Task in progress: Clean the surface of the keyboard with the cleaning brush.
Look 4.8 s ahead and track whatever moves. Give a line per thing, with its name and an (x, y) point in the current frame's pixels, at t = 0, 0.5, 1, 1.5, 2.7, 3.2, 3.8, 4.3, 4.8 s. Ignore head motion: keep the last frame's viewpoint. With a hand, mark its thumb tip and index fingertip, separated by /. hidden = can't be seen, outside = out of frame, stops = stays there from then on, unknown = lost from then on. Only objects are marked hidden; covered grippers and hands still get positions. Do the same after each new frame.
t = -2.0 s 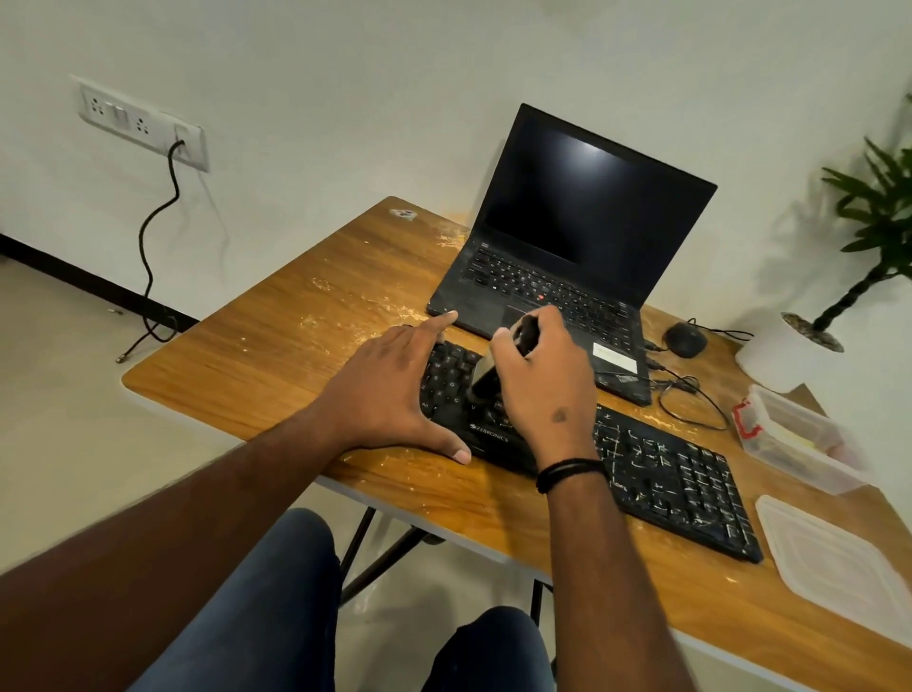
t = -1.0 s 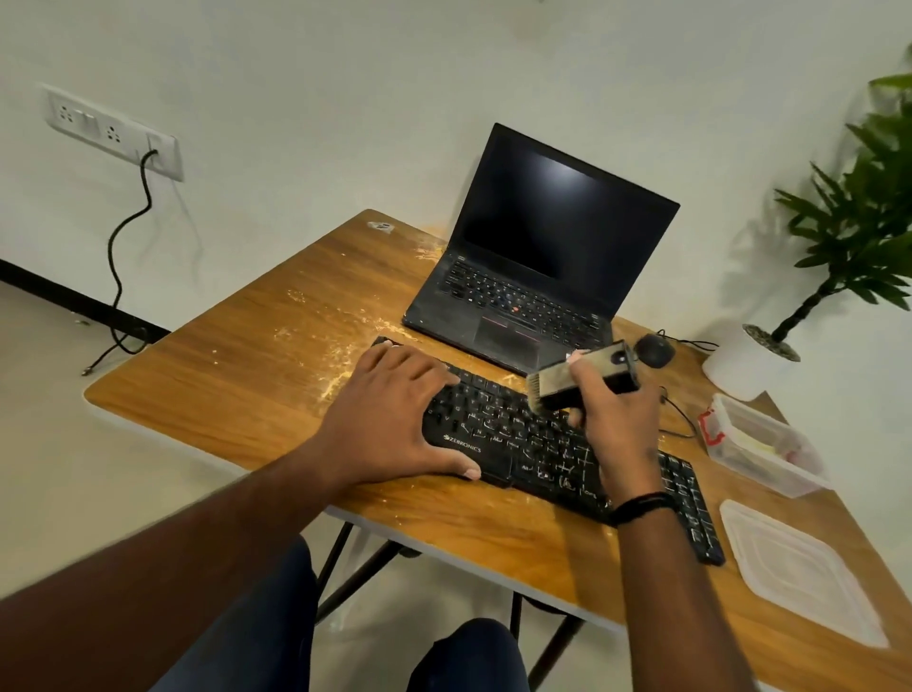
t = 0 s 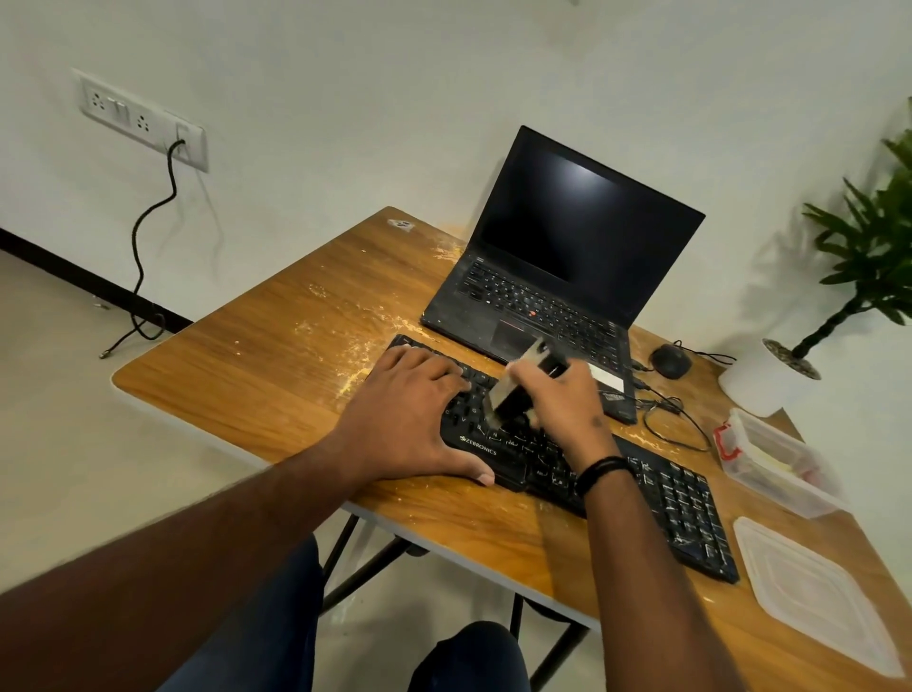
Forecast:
black and grey cleaning brush: (523, 382) (523, 381) (532, 372) (491, 395) (522, 381) (510, 375) (494, 366) (530, 359) (554, 375)
left hand: (500, 475)/(470, 377) (500, 478)/(471, 379) (501, 478)/(473, 377) (497, 479)/(468, 382) (497, 482)/(474, 337) (496, 481)/(473, 336) (499, 480)/(473, 334) (499, 481)/(472, 333) (500, 483)/(474, 342)
right hand: (516, 362)/(519, 384) (508, 364)/(518, 391) (511, 366)/(520, 394) (474, 385)/(487, 414) (518, 361)/(513, 396) (500, 356)/(501, 390) (482, 354)/(485, 392) (517, 339)/(514, 378) (540, 357)/(541, 384)

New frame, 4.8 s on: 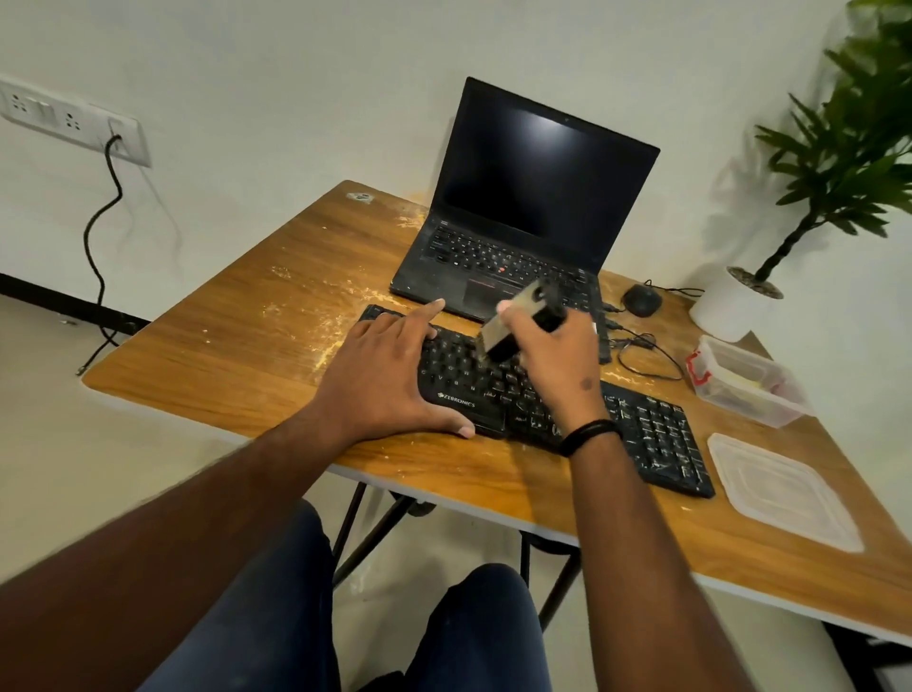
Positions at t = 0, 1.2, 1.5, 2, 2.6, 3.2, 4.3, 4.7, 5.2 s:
black and grey cleaning brush: (519, 320) (521, 335) (529, 320) (510, 349) (500, 349) (501, 344) (498, 337) (524, 347) (531, 345)
left hand: (478, 427)/(440, 299) (513, 440)/(468, 351) (513, 439)/(469, 352) (512, 438)/(466, 349) (509, 439)/(471, 332) (509, 438)/(470, 321) (504, 442)/(462, 292) stops
right hand: (503, 304)/(507, 329) (510, 313)/(513, 329) (514, 306)/(516, 327) (494, 336)/(509, 359) (487, 337)/(501, 365) (488, 333)/(492, 364) (487, 322)/(491, 358) (512, 334)/(511, 357) (516, 333)/(531, 362)

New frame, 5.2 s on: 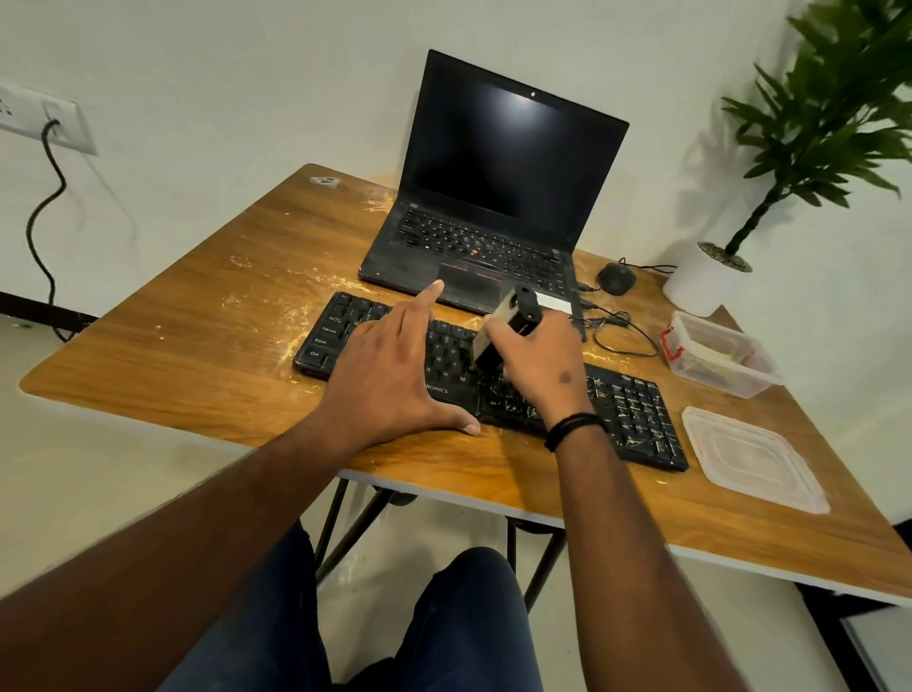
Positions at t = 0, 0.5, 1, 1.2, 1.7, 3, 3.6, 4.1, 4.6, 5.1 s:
black and grey cleaning brush: (504, 328) (462, 314) (506, 293) (459, 325) (550, 313) (503, 310) (496, 304) (555, 316) (537, 319) (559, 310)
left hand: (485, 428)/(437, 280) (486, 427)/(437, 280) (486, 425)/(438, 280) (486, 427)/(440, 284) (530, 419)/(473, 324) (519, 426)/(480, 337) (518, 426)/(480, 339) (516, 422)/(482, 337) (518, 423)/(485, 351) (517, 423)/(484, 352)
right hand: (489, 316)/(505, 346) (442, 299)/(455, 333) (488, 275)/(488, 313) (438, 318)/(458, 350) (542, 289)/(541, 308) (487, 294)/(497, 321) (483, 287)/(491, 315) (530, 315)/(545, 325) (520, 309)/(537, 330) (550, 291)/(558, 322)

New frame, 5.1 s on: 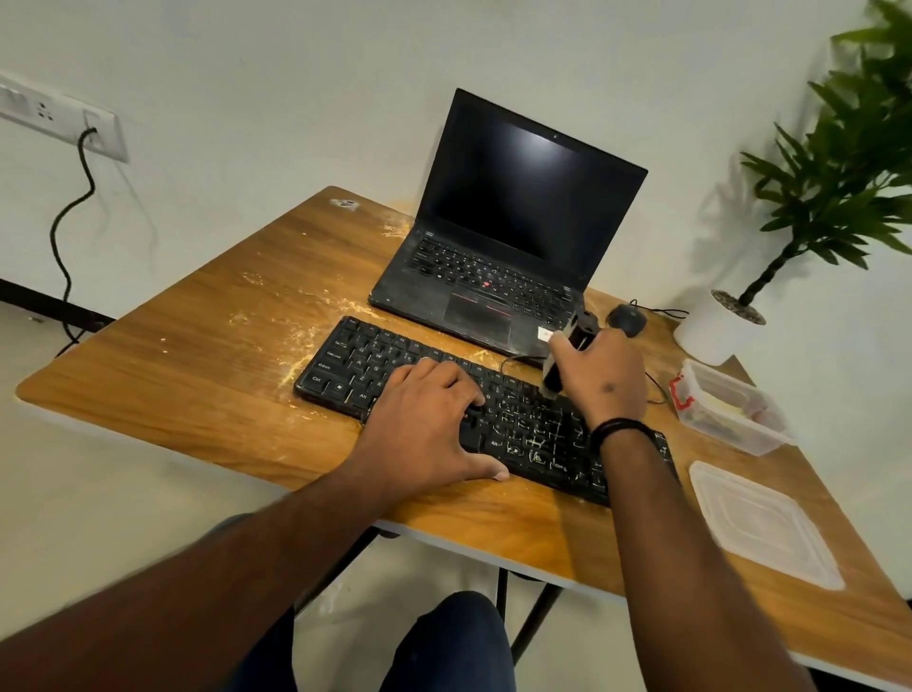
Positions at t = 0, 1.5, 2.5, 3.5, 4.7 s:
black and grey cleaning brush: (569, 352) (533, 322) (554, 380) (546, 366) (543, 383)
right hand: (560, 332)/(567, 364) (526, 313)/(527, 327) (553, 345)/(553, 362) (543, 333)/(542, 355) (536, 353)/(539, 388)

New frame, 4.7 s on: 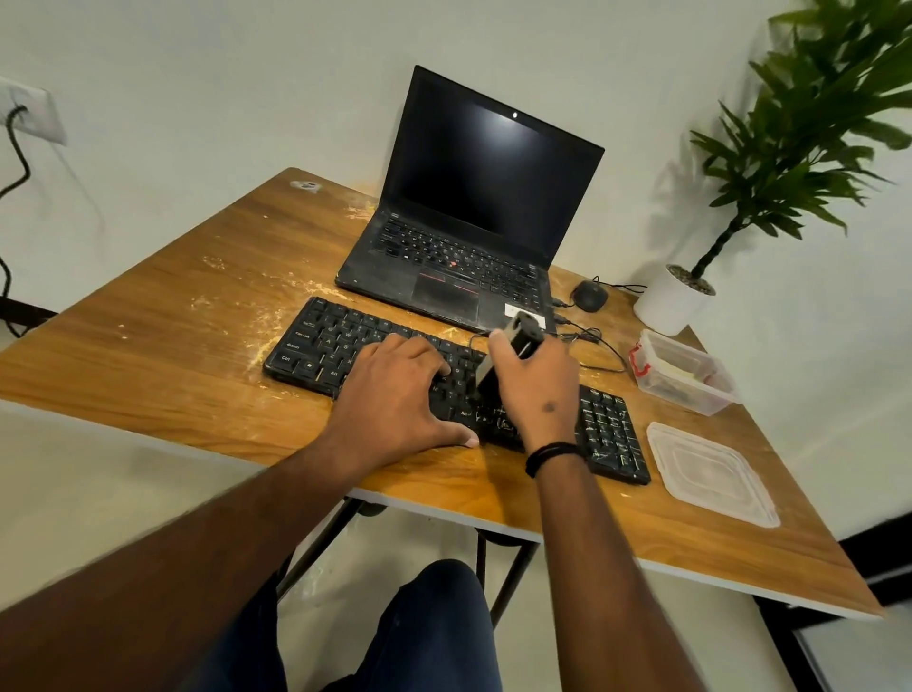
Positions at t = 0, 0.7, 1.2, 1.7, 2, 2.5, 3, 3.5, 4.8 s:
black and grey cleaning brush: (507, 354) (526, 350) (518, 359) (540, 355) (518, 355) (563, 361) (549, 360) (544, 375) (496, 384)
right hand: (499, 325)/(504, 359) (520, 324)/(518, 348) (506, 335)/(511, 364) (529, 330)/(535, 358) (515, 327)/(516, 341) (550, 339)/(551, 357) (533, 342)/(540, 362) (530, 358)/(533, 371) (477, 364)/(488, 395)

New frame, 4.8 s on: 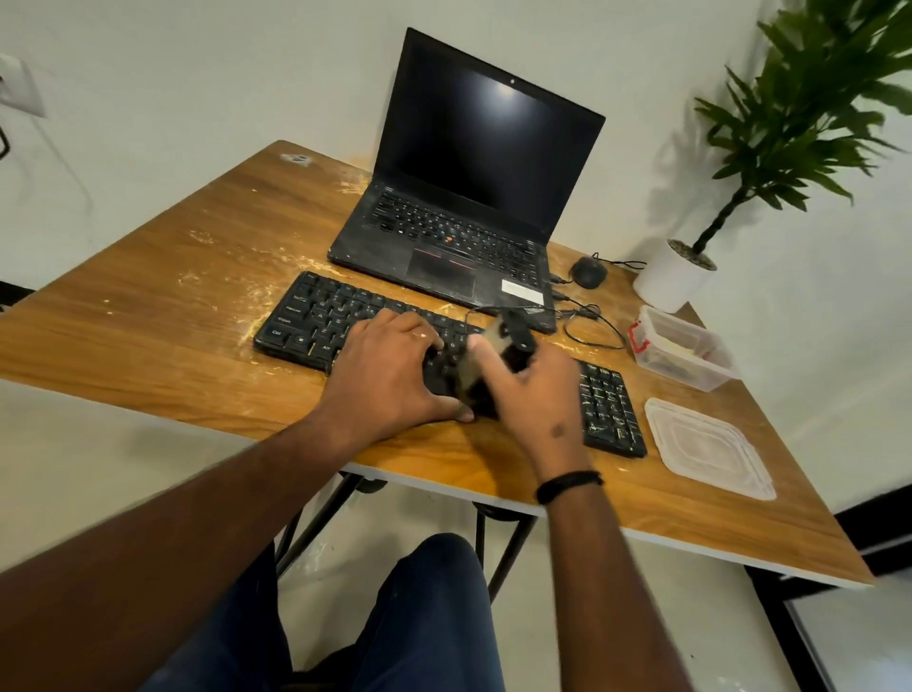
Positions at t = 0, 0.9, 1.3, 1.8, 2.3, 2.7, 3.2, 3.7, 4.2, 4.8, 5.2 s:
black and grey cleaning brush: (493, 357) (512, 363) (509, 366) (523, 359) (515, 349) (513, 353) (615, 349) (573, 361) (569, 361) (589, 326) (564, 347)
left hand: (480, 415)/(440, 346) (481, 412)/(444, 340) (481, 409)/(447, 339) (516, 421)/(474, 334) (522, 427)/(488, 328) (522, 427)/(493, 306) (552, 433)/(517, 337) (567, 429)/(523, 361) stops
right hand: (474, 337)/(486, 368) (495, 343)/(499, 365) (496, 347)/(500, 366) (507, 343)/(514, 376) (507, 321)/(510, 353) (496, 337)/(510, 375) (615, 323)/(612, 342) (562, 340)/(576, 342) (560, 340)/(574, 348) (572, 304)/(578, 303) (553, 322)/(560, 331)

